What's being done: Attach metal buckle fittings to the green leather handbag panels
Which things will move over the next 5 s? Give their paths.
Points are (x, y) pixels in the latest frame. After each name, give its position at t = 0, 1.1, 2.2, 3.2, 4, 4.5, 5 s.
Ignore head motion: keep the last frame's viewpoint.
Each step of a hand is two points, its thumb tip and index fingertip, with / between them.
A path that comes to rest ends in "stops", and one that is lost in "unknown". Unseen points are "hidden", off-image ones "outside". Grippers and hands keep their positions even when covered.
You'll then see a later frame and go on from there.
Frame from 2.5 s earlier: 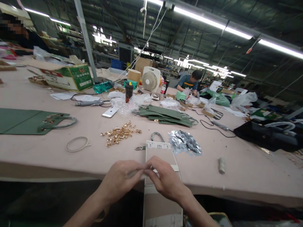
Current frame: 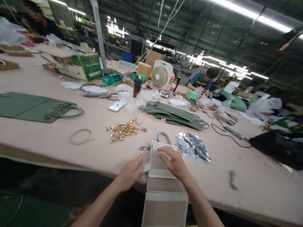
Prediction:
strip of translucent tape: (144, 170) (141, 170) (138, 165) (139, 165) (139, 164) (141, 163) (144, 172)
left hand: (142, 166)/(147, 152) (144, 165)/(141, 171) (142, 161)/(144, 163) (143, 161)/(144, 163) (143, 161)/(143, 162) (143, 161)/(144, 156) (145, 167)/(146, 149)
right hand: (161, 154)/(158, 150) (145, 171)/(144, 172) (167, 146)/(166, 148) (168, 146)/(166, 147) (168, 148)/(170, 146) (171, 148)/(170, 147) (151, 170)/(149, 163)

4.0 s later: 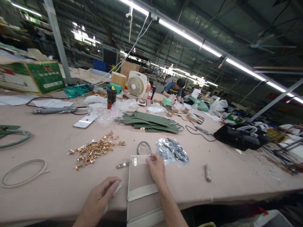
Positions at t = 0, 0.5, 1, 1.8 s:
strip of translucent tape: (116, 189) (118, 186) (121, 197) (123, 208)
left hand: (119, 183)/(121, 184) (119, 183)/(122, 176) (121, 191)/(122, 169) (126, 199)/(123, 213)
right hand: (148, 160)/(151, 157) (151, 159)/(151, 158) (129, 193)/(125, 186) (130, 201)/(126, 205)

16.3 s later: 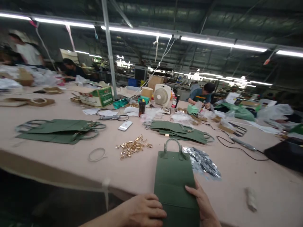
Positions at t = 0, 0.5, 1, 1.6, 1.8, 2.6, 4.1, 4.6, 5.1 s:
green handbag panel with beige lining: (176, 192) (169, 189) (163, 191) (164, 185) stops
strip of translucent tape: (106, 188) (106, 188) (106, 188) (102, 197) (100, 198) (105, 187) stops
thin tape roll: (97, 154) (97, 154) (97, 154) (97, 154) (97, 154) (103, 163) (102, 164) (101, 164) (105, 163)
clear plastic handle sleeve: (173, 140) (167, 149) stops
left hand: outside outside/(161, 224) (119, 197)/(121, 194) (102, 184)/(103, 183) (99, 187)/(102, 186) (103, 169)/(105, 168) (109, 168)/(112, 167) (107, 167)/(111, 156) (112, 161)/(113, 156)
right hand: (187, 187)/(184, 171) (181, 194)/(184, 184) (173, 193)/(175, 183) (136, 186)/(131, 182) (125, 185)/(119, 181) (118, 171)/(116, 163) (112, 171)/(111, 169) (131, 163)/(131, 165) (165, 166)/(166, 166)

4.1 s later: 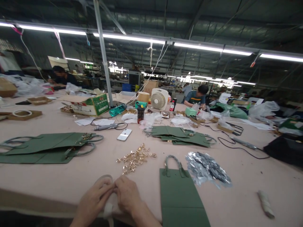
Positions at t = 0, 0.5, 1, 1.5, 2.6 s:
thin tape roll: (103, 184) (102, 186) (107, 183) (112, 181) (112, 181)
gold buckle fitting: hidden hidden hidden (134, 171) (179, 180)
left hand: (112, 190)/(115, 187) (110, 189)/(114, 174) (116, 180)/(117, 173) (135, 177)/(136, 173) (179, 180)/(180, 178)
right hand: (115, 192)/(115, 190) (139, 181)/(140, 183) (177, 179)/(177, 179) (177, 178)/(177, 178) (184, 176)/(182, 172)

